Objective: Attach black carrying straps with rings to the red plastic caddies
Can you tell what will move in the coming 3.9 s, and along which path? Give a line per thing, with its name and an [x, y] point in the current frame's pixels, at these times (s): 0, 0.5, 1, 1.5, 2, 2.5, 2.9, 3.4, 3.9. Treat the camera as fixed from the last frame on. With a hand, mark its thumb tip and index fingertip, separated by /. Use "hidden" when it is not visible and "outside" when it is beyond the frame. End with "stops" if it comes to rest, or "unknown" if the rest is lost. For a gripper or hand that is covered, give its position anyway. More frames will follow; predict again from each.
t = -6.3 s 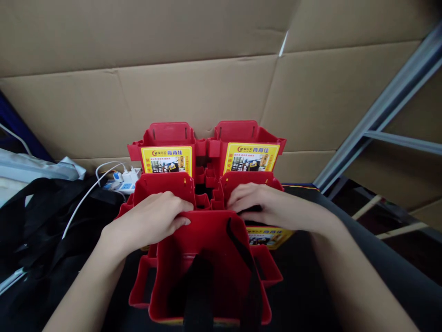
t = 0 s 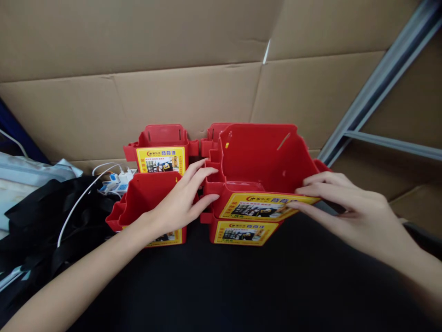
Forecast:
left hand: [214, 195]/[219, 170] [216, 187]/[217, 165] [210, 195]/[204, 154] [180, 225]/[176, 222] [183, 218]/[183, 206] [178, 251]/[191, 245] [180, 253]/[193, 251] [180, 255]/[194, 253] [181, 260]/[194, 259]
right hand: [298, 202]/[300, 196] [295, 194]/[292, 187] [283, 193]/[289, 167] [248, 230]/[228, 225] [241, 231]/[220, 224] [203, 252]/[190, 241] [204, 257]/[190, 243] [205, 257]/[191, 246] [207, 254]/[194, 251]

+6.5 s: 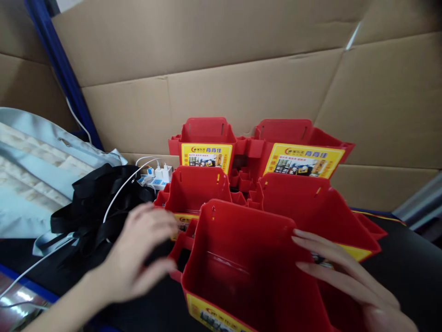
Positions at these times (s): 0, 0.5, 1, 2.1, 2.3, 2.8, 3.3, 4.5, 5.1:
black carrying strap with rings: hidden [102, 179] [111, 133] [266, 143] [281, 168] [237, 146] [331, 187] [343, 180] [323, 169]
left hand: [169, 250]/[175, 230] [111, 169]/[109, 166] [105, 75]/[112, 89] [120, 150]/[120, 154] [155, 166]/[156, 158] [197, 99]/[206, 94] [289, 138]/[349, 133] [277, 160]/[266, 163] [273, 161]/[264, 165]
right hand: [363, 305]/[298, 270] [355, 288]/[298, 261] [330, 262]/[302, 239] [405, 135]/[409, 114] [409, 133]/[404, 116] [324, 165]/[319, 132] [352, 156]/[324, 134] [384, 194]/[355, 174] [375, 174]/[352, 177]

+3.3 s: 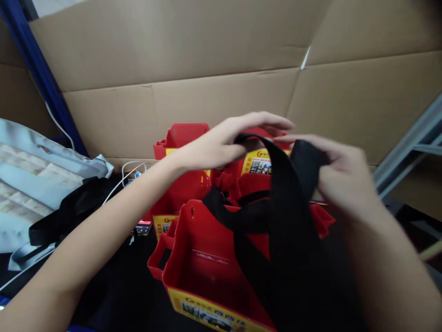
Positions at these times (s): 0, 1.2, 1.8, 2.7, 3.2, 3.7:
black carrying strap with rings: [283, 184] [298, 178] [284, 169] [272, 171] [291, 137] [262, 174]
left hand: [248, 146]/[288, 142] [248, 163]/[241, 165] [246, 164]/[240, 167] [246, 169]/[249, 173] [235, 117]/[237, 120] [239, 174]/[248, 153]
right hand: [299, 159]/[281, 141] [326, 188]/[308, 173] [319, 172]/[306, 175] [291, 172]/[283, 165] [342, 156]/[352, 166] [287, 171]/[279, 163]

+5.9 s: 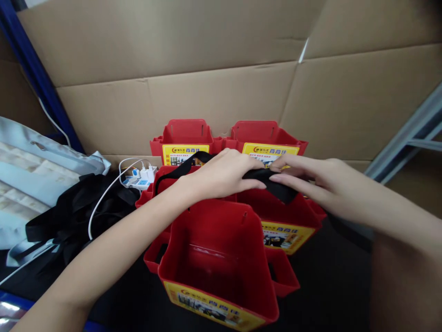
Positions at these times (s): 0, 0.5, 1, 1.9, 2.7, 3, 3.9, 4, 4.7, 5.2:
red plastic caddy with yellow label: [218, 264] [218, 264] [218, 264] [205, 260] [206, 261] [206, 261] [208, 261] [207, 262] [210, 268] [205, 261]
black carrying strap with rings: [266, 179] [255, 169] [265, 162] [223, 184] [218, 184] [217, 184] [215, 184] [224, 186] [219, 186] [194, 219]
left hand: [267, 186]/[267, 175] [209, 148]/[205, 157] [221, 160]/[218, 155] [206, 206]/[207, 211] [206, 207]/[209, 212] [205, 207]/[207, 212] [204, 208]/[210, 211] [205, 202]/[215, 200] [232, 220]/[225, 229] [134, 214]/[117, 234]
right hand: [274, 176]/[267, 173] [320, 199]/[315, 179] [323, 181]/[333, 189] [240, 207]/[233, 214] [237, 208]/[234, 219] [238, 214]/[234, 218] [238, 216]/[225, 206] [233, 213]/[226, 210] [239, 215]/[228, 214] [238, 213]/[230, 217]

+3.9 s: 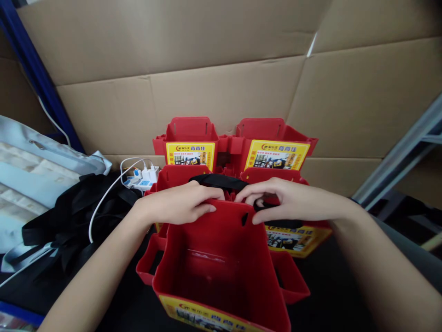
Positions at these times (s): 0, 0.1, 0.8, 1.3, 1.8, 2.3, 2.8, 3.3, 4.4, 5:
black carrying strap with rings: [224, 183] [234, 185] [228, 184] [203, 220] [204, 215] [233, 218] [204, 227] [183, 229] [167, 233] [198, 265]
left hand: [214, 208]/[219, 211] [215, 202]/[225, 200] [244, 222]/[236, 231] [138, 215]/[120, 237] [167, 220]/[168, 214] [227, 228]/[222, 215] [163, 232]/[167, 239] unknown
right hand: [252, 217]/[235, 206] [246, 213]/[237, 211] [252, 216]/[239, 215] [251, 213]/[241, 218] [246, 216]/[237, 220] [246, 216]/[235, 219] [247, 216]/[242, 223] [247, 216]/[241, 220] [247, 217]/[229, 211] [242, 248]/[235, 261]

